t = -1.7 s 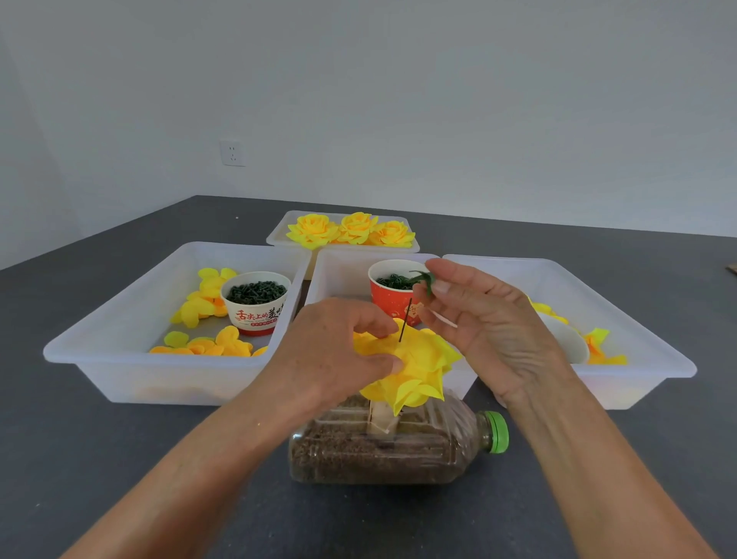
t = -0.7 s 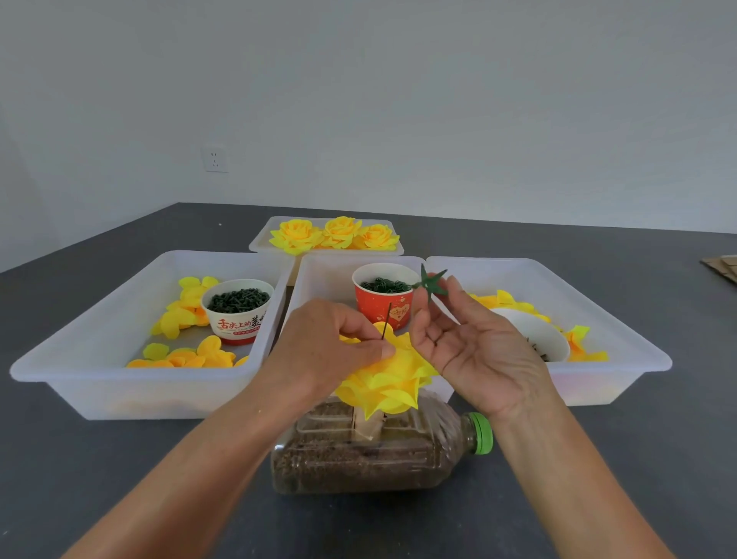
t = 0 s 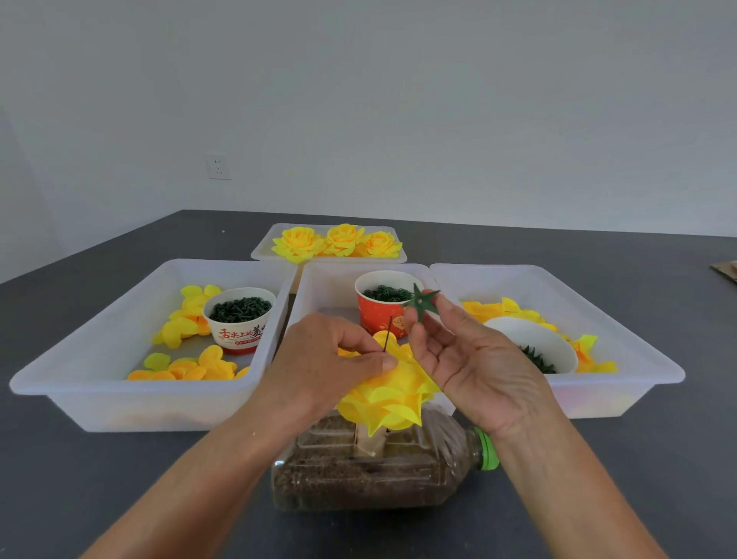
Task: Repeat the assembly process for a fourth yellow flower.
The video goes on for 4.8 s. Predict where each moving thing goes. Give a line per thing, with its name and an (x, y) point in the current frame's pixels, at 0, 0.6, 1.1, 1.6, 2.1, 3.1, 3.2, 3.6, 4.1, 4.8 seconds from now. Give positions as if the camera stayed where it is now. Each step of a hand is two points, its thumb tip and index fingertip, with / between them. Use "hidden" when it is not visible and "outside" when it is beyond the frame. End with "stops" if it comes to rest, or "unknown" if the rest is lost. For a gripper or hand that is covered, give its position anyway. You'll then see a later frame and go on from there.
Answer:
green star-shaped sepal: (420, 300) (434, 300) (437, 300) (443, 301) (384, 313) (378, 354) (379, 358) (376, 365) (378, 369) (378, 371)
left hand: (398, 357)/(397, 360) (386, 348)/(389, 344) (390, 361)/(388, 351) (391, 366)/(390, 361) (391, 366)/(391, 364) (389, 365)/(388, 356) (388, 366)/(387, 355) (370, 361)/(380, 346) (387, 361)/(386, 359) (380, 356)/(382, 357)
right hand: (433, 302)/(418, 297) (444, 302)/(426, 295) (447, 305)/(433, 298) (452, 306)/(445, 301) (388, 322)/(392, 298) (387, 349)/(377, 342) (374, 344)/(372, 344) (371, 362)/(375, 364) (369, 364)/(372, 358) (378, 361)/(375, 360)

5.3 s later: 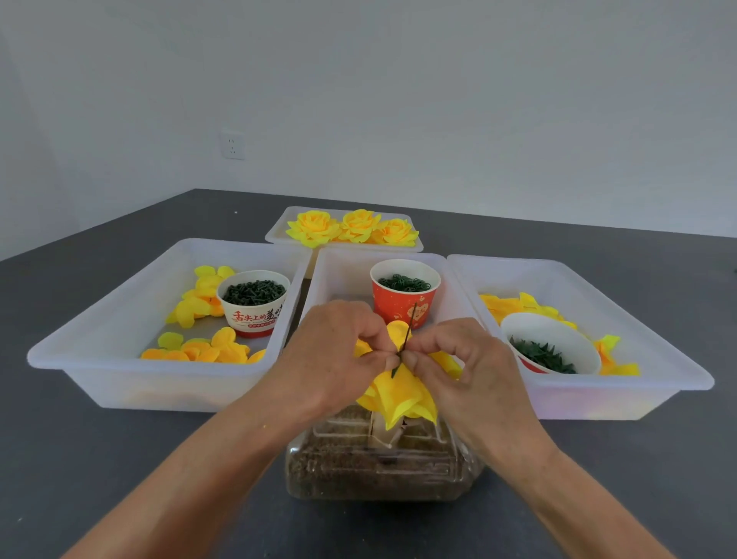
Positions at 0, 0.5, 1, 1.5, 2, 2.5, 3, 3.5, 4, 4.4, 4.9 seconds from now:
left hand: (399, 354)/(397, 360) (382, 325)/(395, 326) (358, 413)/(394, 338) (377, 359)/(402, 362) (378, 400)/(405, 366) (396, 391)/(411, 353) (414, 384)/(416, 373) (405, 359)/(404, 345) (398, 360)/(405, 360) (399, 358)/(403, 361) (422, 360)/(417, 347)
right hand: (399, 354)/(396, 354) (412, 337)/(412, 335) (434, 410)/(418, 343) (415, 365)/(403, 359) (413, 370)/(402, 359) (409, 369)/(403, 361) (407, 387)/(400, 369) (410, 364)/(408, 351) (401, 358)/(404, 362) (400, 354)/(402, 361) (398, 347)/(394, 336)

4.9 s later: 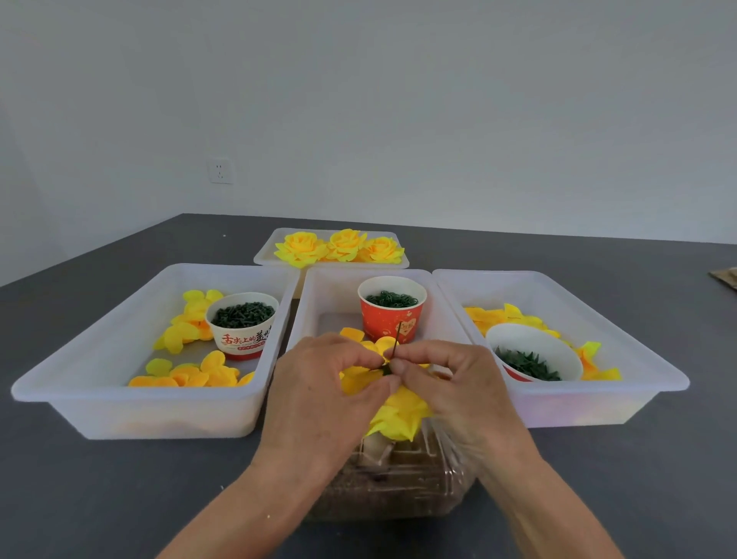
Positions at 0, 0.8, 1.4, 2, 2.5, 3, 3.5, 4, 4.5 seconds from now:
yellow fabric rose: (395, 405) (390, 409) (384, 421) (388, 415) (383, 421) (378, 420) (378, 419) (373, 420) (389, 420)
green star-shaped sepal: (387, 368) (389, 378) (383, 389) (388, 386) (384, 389) stops
left hand: (406, 374)/(401, 362) (388, 385)/(390, 379) (386, 395)/(377, 397) (385, 386)/(393, 375) (381, 389)/(382, 390) (376, 385)/(383, 377) (380, 396)/(387, 400) (382, 393)/(385, 385) (384, 402)/(379, 394)
right hand: (384, 363)/(379, 352) (383, 373)/(390, 379) (381, 384)/(384, 392) (381, 382)/(381, 385) (382, 389)/(386, 393) (376, 387)/(380, 384) (379, 386)/(387, 398) (381, 378)/(382, 396) (380, 392)/(381, 391)

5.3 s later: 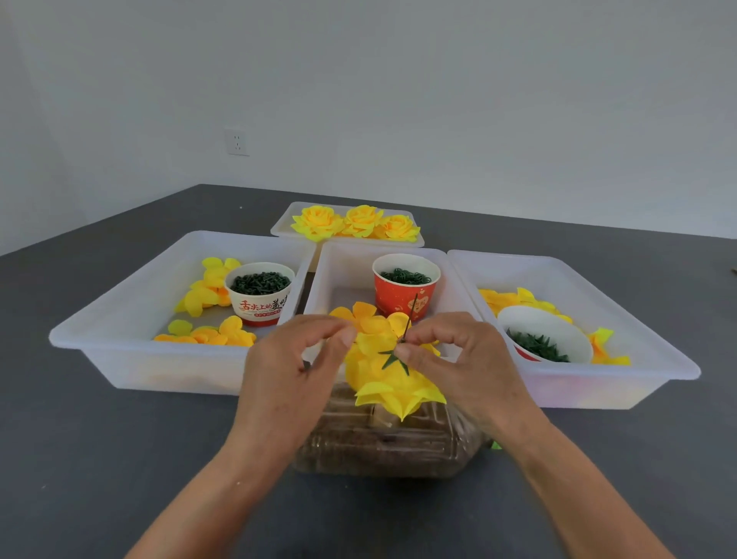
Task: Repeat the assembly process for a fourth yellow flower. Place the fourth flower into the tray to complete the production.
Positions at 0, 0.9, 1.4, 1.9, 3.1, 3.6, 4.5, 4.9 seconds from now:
yellow fabric rose: (393, 373) (396, 385) (387, 358) (388, 349) (398, 326) (478, 240) (424, 257) (389, 239)
green star-shaped sepal: (395, 356) (396, 355) (396, 342) (402, 331) (416, 308) hidden hidden hidden
left hand: (355, 331)/(367, 325) (393, 357)/(396, 355) (341, 321)/(352, 313) (394, 373)/(389, 352) (405, 363)/(403, 348) (403, 360)/(405, 361) (425, 228)/(409, 229) (385, 208)/(385, 201)
right hand: (391, 345)/(396, 348) (397, 356)/(396, 357) (394, 321)/(393, 333) (400, 311)/(400, 324) (414, 287)/(410, 298) (481, 250)/(479, 241) (428, 293)/(420, 262) (396, 259)/(393, 258)

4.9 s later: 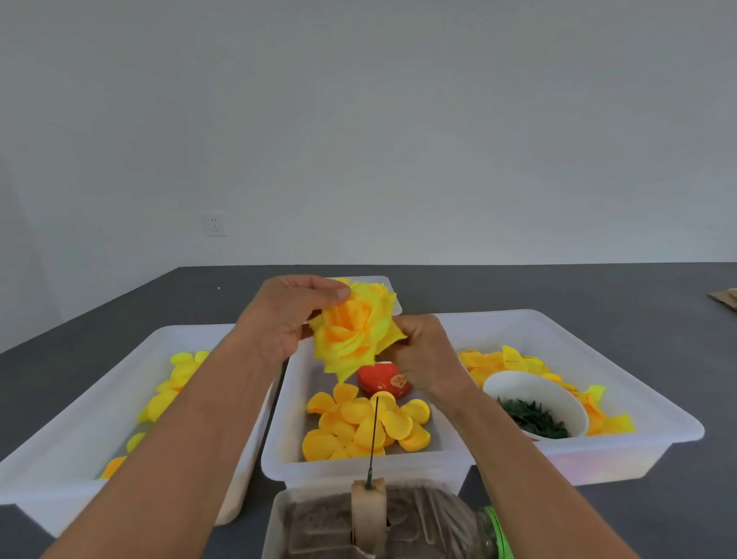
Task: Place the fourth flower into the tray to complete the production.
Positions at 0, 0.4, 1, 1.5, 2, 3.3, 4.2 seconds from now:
yellow fabric rose: (355, 327) (351, 310) (374, 307) (370, 315) (380, 304) (378, 305) (375, 311)
left hand: (348, 296)/(346, 289) (344, 289)/(339, 294) (344, 298)/(344, 290) (349, 305)/(344, 311) (337, 287)/(342, 301) (339, 290)/(338, 302) (350, 304)/(349, 312)
right hand: (365, 346)/(360, 349) (360, 326)/(359, 322) (366, 326)/(367, 320) (376, 333)/(374, 331) (373, 320)/(375, 316) (369, 323)/(372, 319) (371, 330)/(377, 321)

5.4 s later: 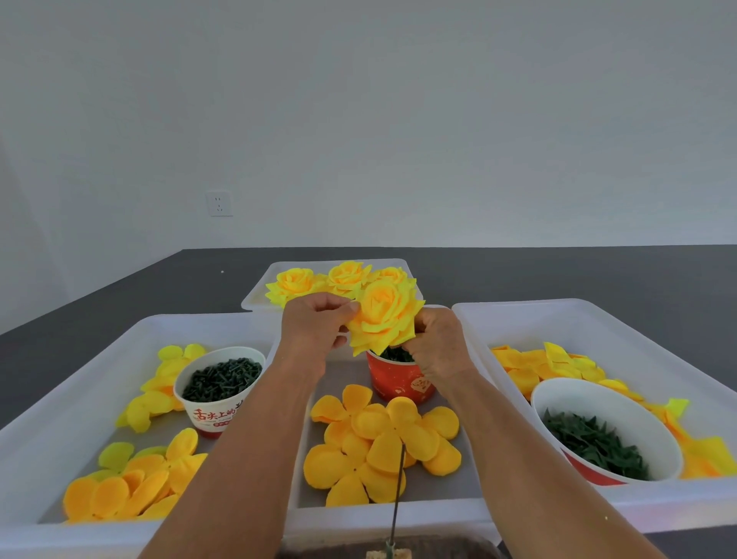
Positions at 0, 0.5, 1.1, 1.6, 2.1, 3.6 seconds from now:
yellow fabric rose: (385, 312) (392, 295) (393, 303) (400, 291) (400, 290) (339, 228)
left hand: (357, 304)/(356, 307) (348, 276)/(343, 287) (367, 301)/(369, 289) (352, 288)/(351, 283) (349, 295)/(349, 294) (313, 251)/(314, 249)
right hand: (389, 329)/(389, 327) (391, 320)/(394, 319) (392, 320)/(393, 318) (392, 314)/(397, 312) (395, 314)/(396, 316) (348, 235)/(354, 236)

